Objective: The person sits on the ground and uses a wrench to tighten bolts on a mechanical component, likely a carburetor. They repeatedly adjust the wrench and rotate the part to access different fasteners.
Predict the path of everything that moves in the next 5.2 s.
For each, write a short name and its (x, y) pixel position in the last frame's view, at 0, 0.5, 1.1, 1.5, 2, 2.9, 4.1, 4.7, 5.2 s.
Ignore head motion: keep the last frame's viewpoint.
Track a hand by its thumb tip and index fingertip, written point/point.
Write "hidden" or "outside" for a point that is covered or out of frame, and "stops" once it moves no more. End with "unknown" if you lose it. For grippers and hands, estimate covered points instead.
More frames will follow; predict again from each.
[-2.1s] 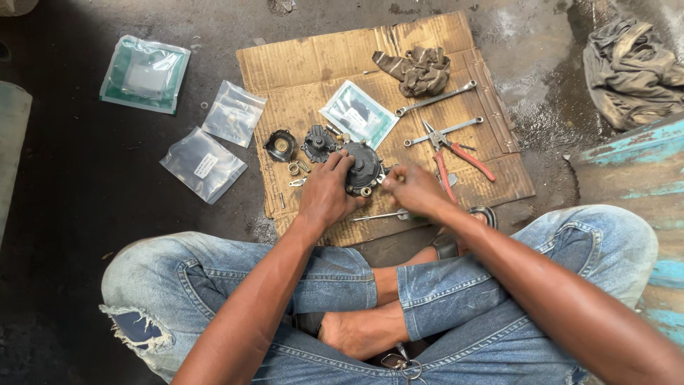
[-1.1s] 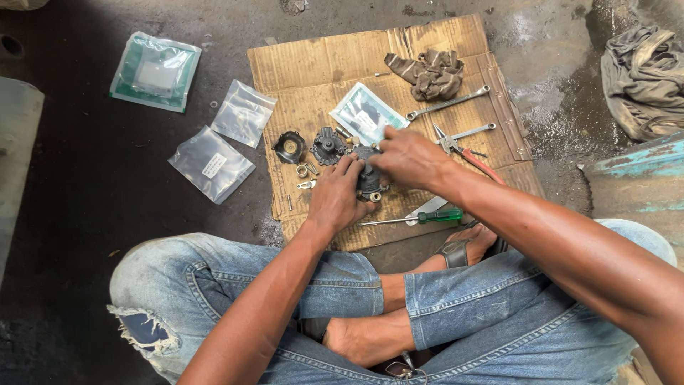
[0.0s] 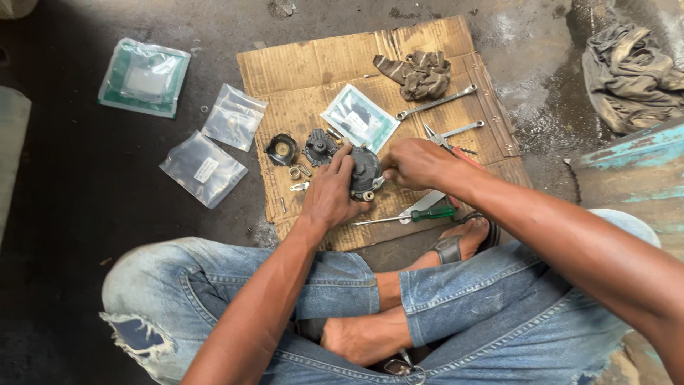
small silver open-ended wrench: (388, 174) (392, 180) (396, 186) (387, 171) hidden hidden (394, 179) (402, 183) (406, 171)
left hand: (369, 206)/(350, 161) (368, 210)/(352, 162) (365, 210)/(349, 160) (366, 210)/(353, 159) (369, 214)/(360, 151) stops
right hand: (389, 177)/(387, 173) (373, 167)/(367, 163) (393, 192)/(399, 191) (387, 170)/(385, 167) (377, 175)/(374, 167) (376, 176)/(375, 166) (383, 181)/(396, 175) (386, 185)/(400, 188) (402, 168)/(408, 178)

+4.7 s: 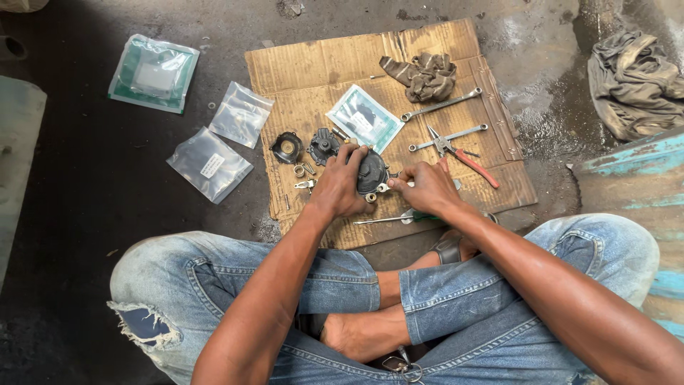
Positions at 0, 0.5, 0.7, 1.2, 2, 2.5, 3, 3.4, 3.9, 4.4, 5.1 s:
small silver open-ended wrench: (404, 184) (408, 171) (407, 184) (407, 187) (400, 198) (382, 208) (401, 179) (403, 189) (399, 194) (396, 200) (405, 183)
right hand: (389, 185)/(402, 188) (405, 169)/(411, 179) (397, 186)/(402, 186) (398, 185)/(396, 184) (386, 189)/(397, 206) (381, 194)/(376, 210) (386, 182)/(393, 186) (384, 185)/(398, 201) (382, 184)/(396, 200) (384, 188)/(396, 208) (387, 179)/(402, 197)

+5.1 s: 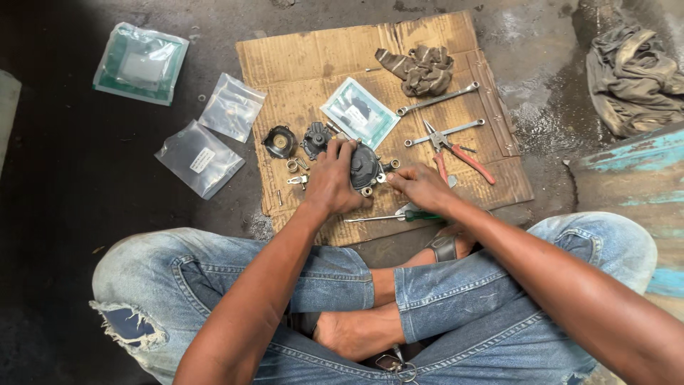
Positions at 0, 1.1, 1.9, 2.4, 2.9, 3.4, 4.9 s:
round black carburetor-like component: (362, 168) (363, 169) (363, 166) (356, 178) (351, 181) (352, 182) (352, 175)
small silver open-ended wrench: (401, 179) (396, 185) (388, 193) (414, 153) (397, 165) (393, 171) (399, 173)
green-handled screwdriver: (398, 216) (398, 216) (406, 241) stops
left hand: (368, 204)/(353, 144) (365, 204)/(350, 149) (369, 200)/(353, 142) (341, 187)/(356, 153) (352, 183)/(344, 165) (357, 187)/(335, 176) (359, 175)/(332, 170)
right hand: (382, 175)/(397, 193) (375, 182)/(383, 185) (378, 180)/(385, 205) (397, 151)/(405, 155) (375, 165)/(386, 171) (373, 165)/(384, 183) (383, 177)/(391, 177)

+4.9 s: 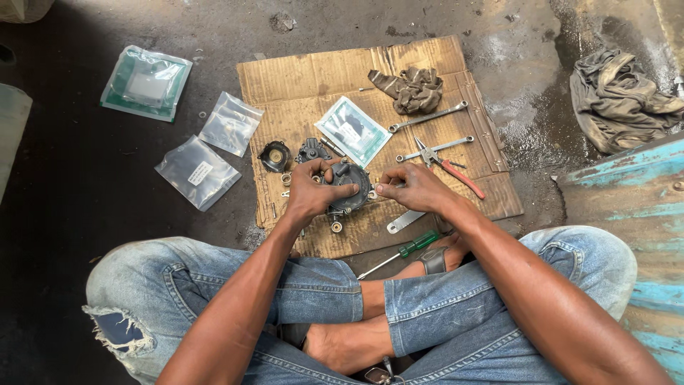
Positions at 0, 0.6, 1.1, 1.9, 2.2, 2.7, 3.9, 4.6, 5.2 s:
round black carburetor-like component: (346, 189) (333, 176) (348, 199) (340, 185) (333, 179) (335, 177) (326, 172) (342, 182) (340, 182)
small silver open-ended wrench: (392, 187) (367, 189) (366, 172) (380, 178) (378, 178) (340, 203) (373, 173) (383, 170) (380, 174)
left hand: (353, 189)/(327, 184) (339, 171)/(316, 176) (355, 184)/(346, 187) (339, 180)/(323, 183) (327, 169)/(320, 172) (329, 165)/(322, 168) (322, 161)/(312, 168) (343, 175)/(325, 179) (343, 175)/(324, 180)
right hand: (376, 192)/(385, 191) (360, 205)/(363, 191) (350, 173)/(351, 177) (372, 171)/(375, 161) (375, 176)/(389, 183) (336, 214)/(339, 203) (364, 182)/(377, 177) (388, 138)/(390, 153) (384, 142)/(389, 154)

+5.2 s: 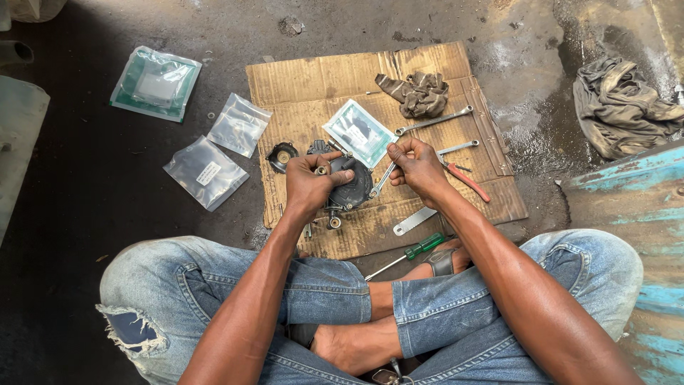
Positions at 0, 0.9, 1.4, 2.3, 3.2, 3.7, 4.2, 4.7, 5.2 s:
round black carburetor-like component: (346, 184) (331, 179) (340, 179) (341, 181) (331, 175) (344, 183) (348, 195) (326, 173) (347, 191)
small silver open-ended wrench: (385, 176) (346, 195) (364, 220) (364, 220) (379, 204) (386, 188) (384, 195) (356, 190) (376, 181)
left hand: (349, 177)/(331, 181) (321, 161)/(314, 170) (342, 170)/(329, 175) (346, 173)/(333, 177) (328, 165)/(313, 175) (344, 174)/(328, 179) (352, 188)/(331, 188) (322, 161)/(310, 170) (352, 183)/(336, 188)
right hand: (389, 145)/(394, 157) (345, 215)/(337, 204) (365, 185)/(374, 176) (362, 184)/(371, 188) (389, 206)/(388, 204) (376, 189)/(379, 195) (375, 207)/(380, 198) (365, 219)/(354, 209) (373, 151)/(372, 161)

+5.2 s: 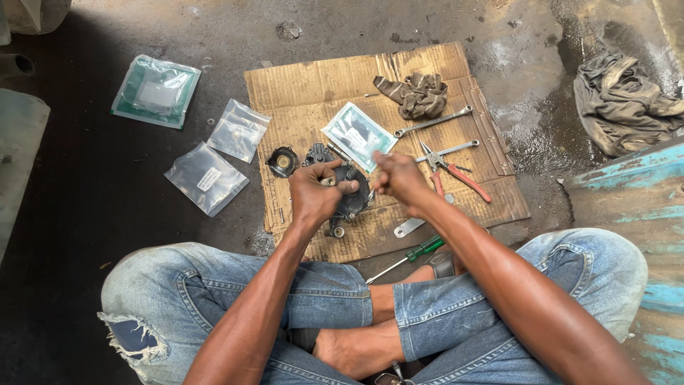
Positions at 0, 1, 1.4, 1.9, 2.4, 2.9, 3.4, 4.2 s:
round black carburetor-like component: (347, 194) (348, 196) (324, 171) (326, 178) (337, 199) (339, 209) (325, 177) (337, 183)
small silver open-ended wrench: (376, 183) (378, 192) (363, 181) (373, 175) (374, 202) (367, 213) (358, 203) (380, 184)
left hand: (352, 186)/(336, 191) (355, 188)/(335, 188) (320, 156)/(310, 165) (327, 167)/(312, 172) (338, 188)/(317, 186) (348, 200)/(332, 193) (325, 163)/(312, 170) (338, 173)/(321, 179)
right hand: (373, 153)/(373, 163) (373, 167)/(376, 181) (366, 181)/(371, 190) (383, 171)/(386, 186) (371, 197)/(379, 202) (360, 210)/(370, 203) (356, 198)/(363, 214) (390, 179)/(385, 185)

